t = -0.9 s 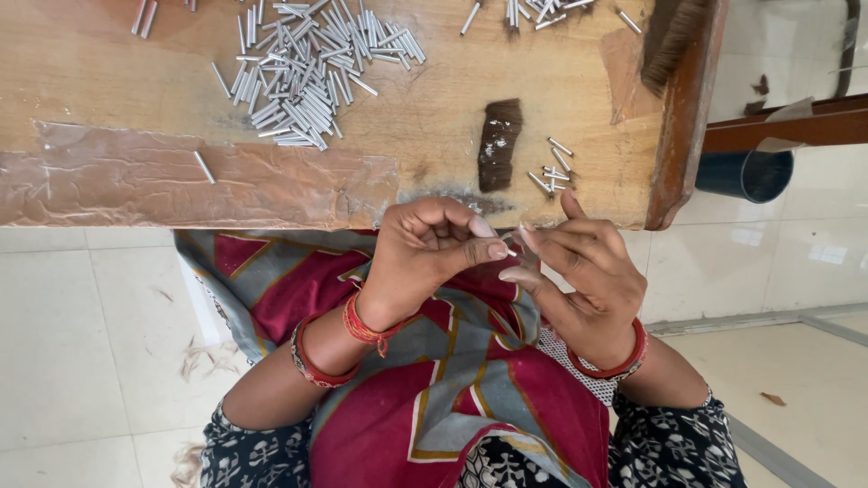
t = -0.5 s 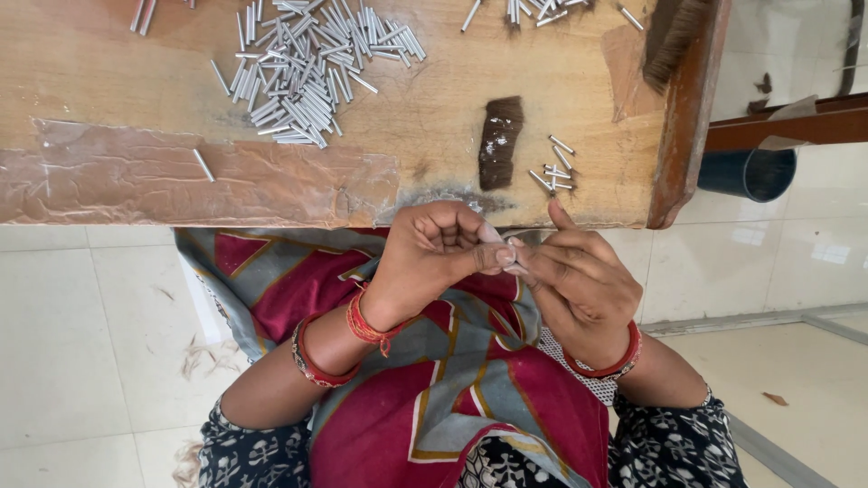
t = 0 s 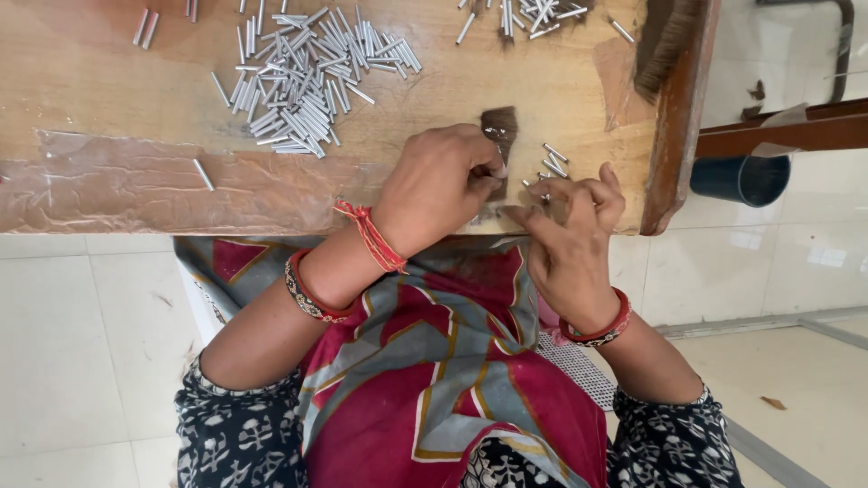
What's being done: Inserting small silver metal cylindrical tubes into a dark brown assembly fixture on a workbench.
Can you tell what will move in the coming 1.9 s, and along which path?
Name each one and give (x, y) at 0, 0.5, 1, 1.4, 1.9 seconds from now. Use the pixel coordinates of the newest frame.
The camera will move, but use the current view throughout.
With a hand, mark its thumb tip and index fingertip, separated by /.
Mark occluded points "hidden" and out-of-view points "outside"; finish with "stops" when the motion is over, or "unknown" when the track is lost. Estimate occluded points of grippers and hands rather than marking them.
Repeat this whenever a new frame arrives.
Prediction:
small tuft of brown bristles: hidden (498, 201) (506, 222) (493, 219) (481, 238)
left hand: (485, 180)/(492, 170) (497, 198)/(494, 174) (506, 210)/(495, 177) (493, 191)/(477, 175) (475, 241)/(463, 222)
right hand: (541, 229)/(508, 215) (515, 231)/(507, 223) (518, 228)/(510, 222) (510, 234)/(503, 216) (502, 248)/(498, 231)

